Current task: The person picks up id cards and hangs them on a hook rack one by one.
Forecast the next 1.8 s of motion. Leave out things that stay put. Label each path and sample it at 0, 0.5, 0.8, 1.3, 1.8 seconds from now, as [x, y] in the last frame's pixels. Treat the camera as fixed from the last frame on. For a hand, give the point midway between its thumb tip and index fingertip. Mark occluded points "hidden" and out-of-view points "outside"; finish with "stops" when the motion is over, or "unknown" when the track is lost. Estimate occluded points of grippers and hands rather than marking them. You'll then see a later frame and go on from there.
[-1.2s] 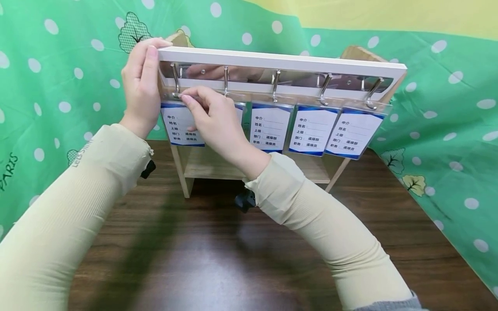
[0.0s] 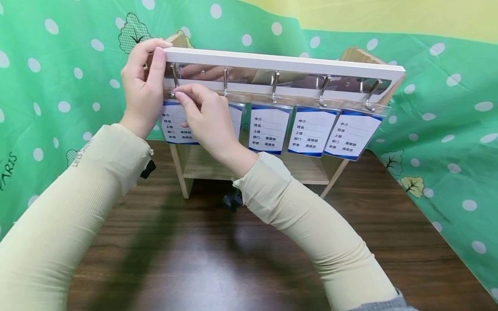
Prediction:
right hand: [181, 91] [183, 90] [186, 89] [195, 97] [211, 121]

